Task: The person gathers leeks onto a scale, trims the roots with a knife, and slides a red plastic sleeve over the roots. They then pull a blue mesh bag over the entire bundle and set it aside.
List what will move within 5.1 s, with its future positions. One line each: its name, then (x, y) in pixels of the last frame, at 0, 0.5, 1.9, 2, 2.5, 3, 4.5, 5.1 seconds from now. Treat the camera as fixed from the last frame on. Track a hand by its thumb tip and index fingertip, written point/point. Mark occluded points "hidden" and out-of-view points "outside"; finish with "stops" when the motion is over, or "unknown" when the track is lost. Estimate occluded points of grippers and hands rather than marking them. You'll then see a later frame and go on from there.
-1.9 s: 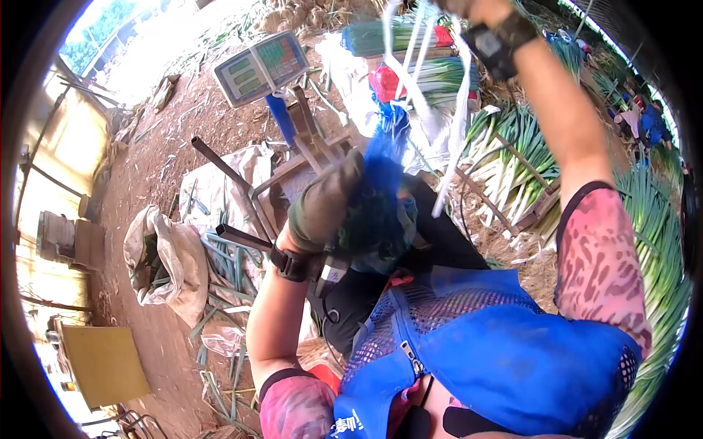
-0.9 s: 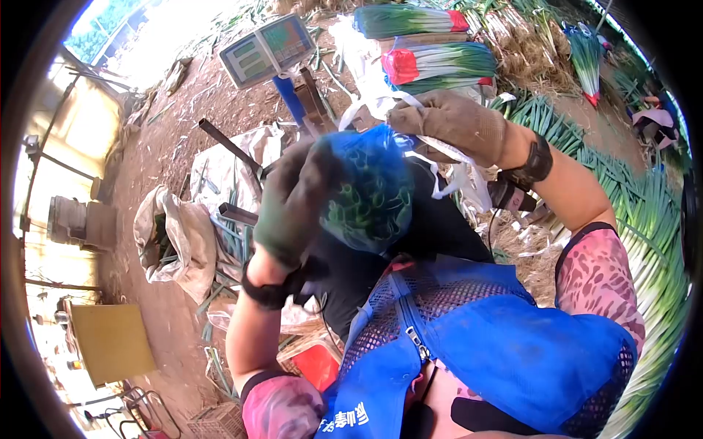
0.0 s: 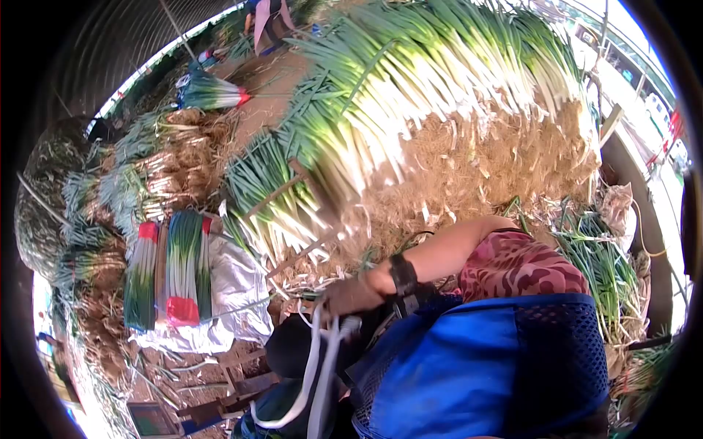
leek bundle in blue mesh bag with red sleeve: (275, 415) (266, 438) outside outside outside outside outside outside
white plastic tie strip: (319, 357) (339, 411) outside outside outside outside outside outside
left hand: (258, 407)/(265, 396) outside outside outside outside outside outside outside
right hand: (321, 324)/(329, 327) (301, 422)/(281, 400) outside outside/(310, 436) outside outside outside/(261, 437) (268, 380)/(278, 380)

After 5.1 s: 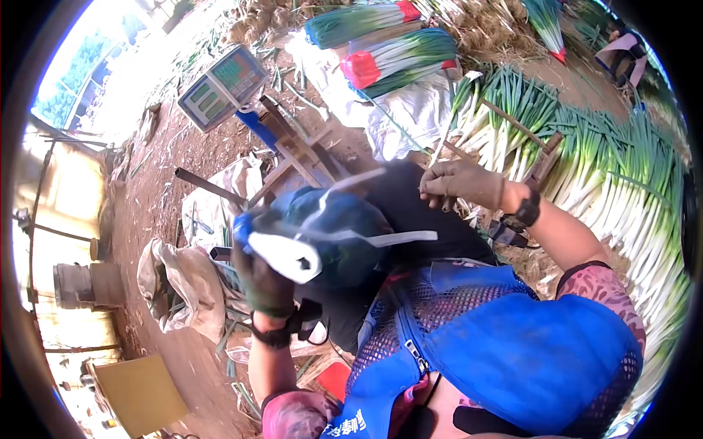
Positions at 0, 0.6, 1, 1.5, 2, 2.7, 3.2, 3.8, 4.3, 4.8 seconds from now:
leek bundle in blue mesh bag with red sleeve: (327, 236) (296, 287) (311, 252) (350, 192) (420, 119) (401, 59) (386, 21) (387, 39) stops
white plastic tie strip: (294, 247) (211, 367) (222, 363) (215, 357) (238, 201) (285, 71) (300, 16) (340, 51) (331, 58) (328, 54)
left hand: (255, 228)/(265, 212) (161, 373)/(164, 362) (233, 371)/(234, 368) (248, 338)/(239, 341) (291, 198)/(282, 186) (342, 61)/(326, 59) (335, 15)/(332, 16) (362, 56)/(358, 50) (354, 65)/(349, 59) (347, 60)/(345, 61)
right hand: (427, 185)/(425, 194) (390, 219)/(376, 239) (377, 182)/(357, 184) (442, 132)/(419, 127) (507, 113)/(492, 107) (475, 68)/(464, 66) (442, 17)/(437, 17) (420, 38)/(423, 29) (416, 37)/(414, 40) (414, 41)/(412, 39)

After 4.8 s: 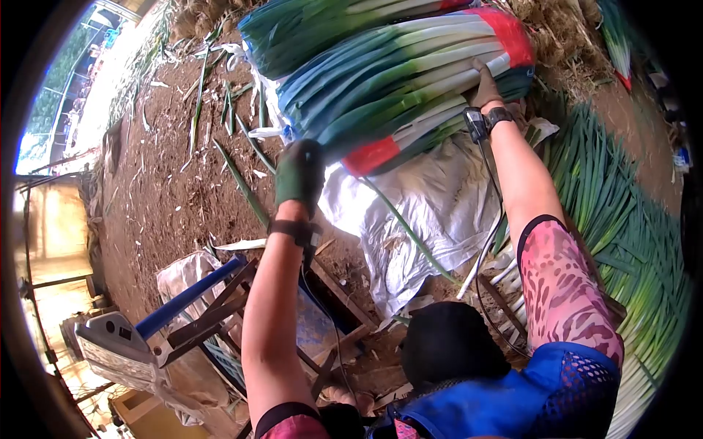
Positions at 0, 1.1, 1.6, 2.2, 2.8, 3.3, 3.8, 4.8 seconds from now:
leek bundle in blue mesh bag with red sleeve: (401, 75) (403, 90) (413, 73) (407, 72) (400, 69) (402, 77) stops
white plastic tie strip: (269, 133) (261, 136) (278, 107) (288, 126) (275, 120) (262, 124) hidden hidden
rusty metal end plate with two prongs: (610, 309) (610, 309) (610, 309) (610, 309) (610, 309) (610, 309) (610, 309) (578, 335)
left hand: (315, 150)/(312, 149) (312, 145)/(312, 140) (358, 110)/(332, 75) (366, 136)/(347, 100) (355, 142)/(338, 104) (409, 180)/(394, 145) (471, 322)/(464, 296) outside
right hand: (469, 70)/(464, 61) (490, 74)/(480, 67) (481, 70)/(482, 70) (483, 88)/(486, 66) (448, 59)/(450, 73) (468, 174)/(463, 180) (508, 264)/(509, 264) (583, 358)/(600, 353)

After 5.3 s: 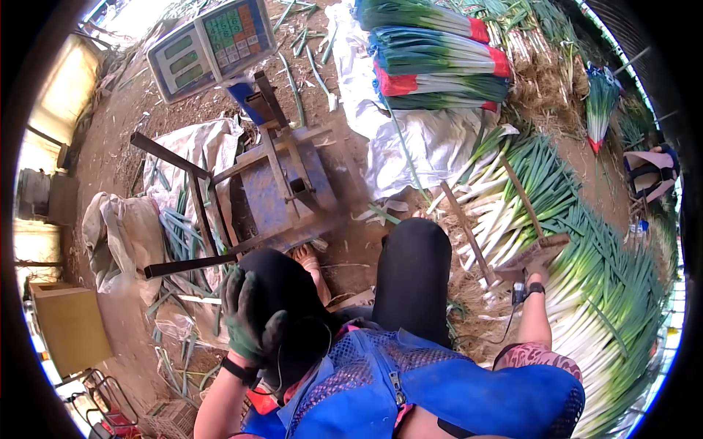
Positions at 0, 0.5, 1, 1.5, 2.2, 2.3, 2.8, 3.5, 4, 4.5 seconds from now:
rusty metal end plate with two prongs: (531, 258) (511, 160) (489, 141) (482, 143) (454, 137) (437, 124) (399, 119) (384, 119) stops
left hand: (285, 313)/(252, 274) (278, 321)/(245, 284) (266, 322)/(234, 285) (162, 293)/(161, 286) (164, 265)/(160, 256) stops
right hand: (531, 259)/(532, 268) (521, 180)/(527, 185) (498, 156)/(502, 161) (493, 157)/(498, 160) (468, 143)/(473, 144) (457, 127)/(463, 126) (422, 122)/(423, 119) (403, 125)/(405, 122) (404, 123)/(406, 119) (404, 127)/(408, 126)

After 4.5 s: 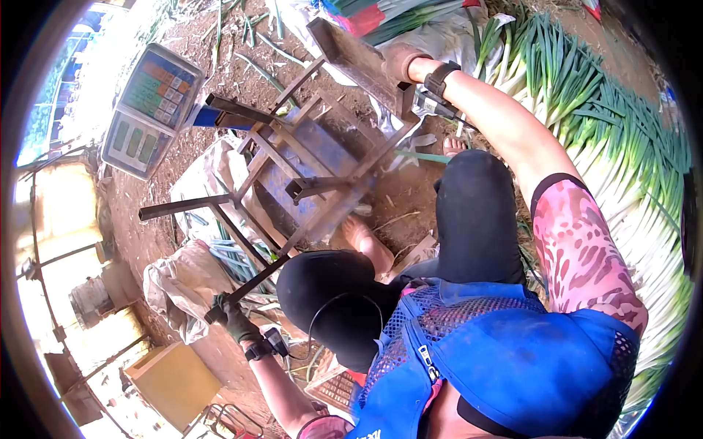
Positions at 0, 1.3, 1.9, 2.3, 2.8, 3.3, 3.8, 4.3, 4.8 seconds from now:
bunch of loose leeks with roots: hidden (536, 99) (551, 120) (546, 101) (529, 70) (508, 61) (505, 58) (485, 57) (482, 55)
left hand: (226, 300)/(218, 295) (230, 309)/(228, 303) (446, 168)/(449, 150) (478, 141)/(476, 140) (496, 118)/(498, 122) (483, 116)/(482, 117) (478, 99)/(484, 107) (440, 101)/(453, 109) (451, 114)/(458, 118)
right hand: (384, 64)/(389, 60) (438, 93)/(434, 90) (527, 169)/(538, 170) (516, 141)/(536, 140) (520, 112)/(519, 123) (514, 112)/(517, 115) (498, 98)/(499, 97) (512, 116)/(520, 117) (501, 91)/(515, 103)

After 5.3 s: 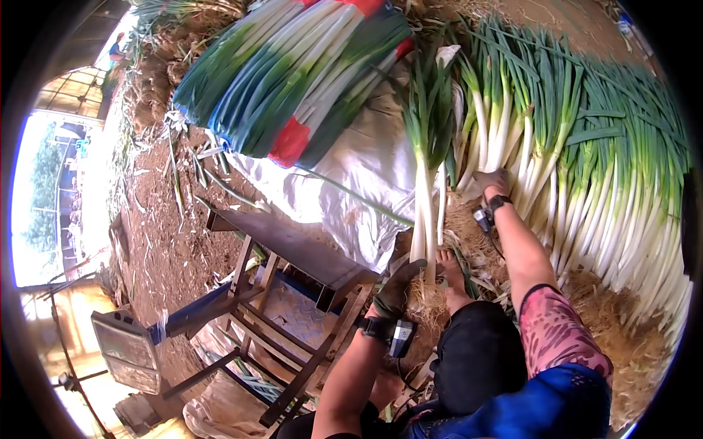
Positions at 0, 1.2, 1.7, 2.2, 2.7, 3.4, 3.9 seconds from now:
bunch of loose leeks with roots: (425, 176) (543, 380) (538, 365) (540, 369) (527, 367) (521, 360) outside
left hand: (421, 268)/(434, 260) (491, 383)/(501, 369) (487, 383)/(498, 368) (488, 385)/(502, 366) (486, 397)/(501, 385) (496, 390)/(507, 366) outside
right hand: (475, 175)/(496, 176) (534, 396)/(514, 383) (547, 368)/(527, 345) (519, 382)/(510, 359) (519, 364)/(508, 345) (498, 364)/(485, 349) outside

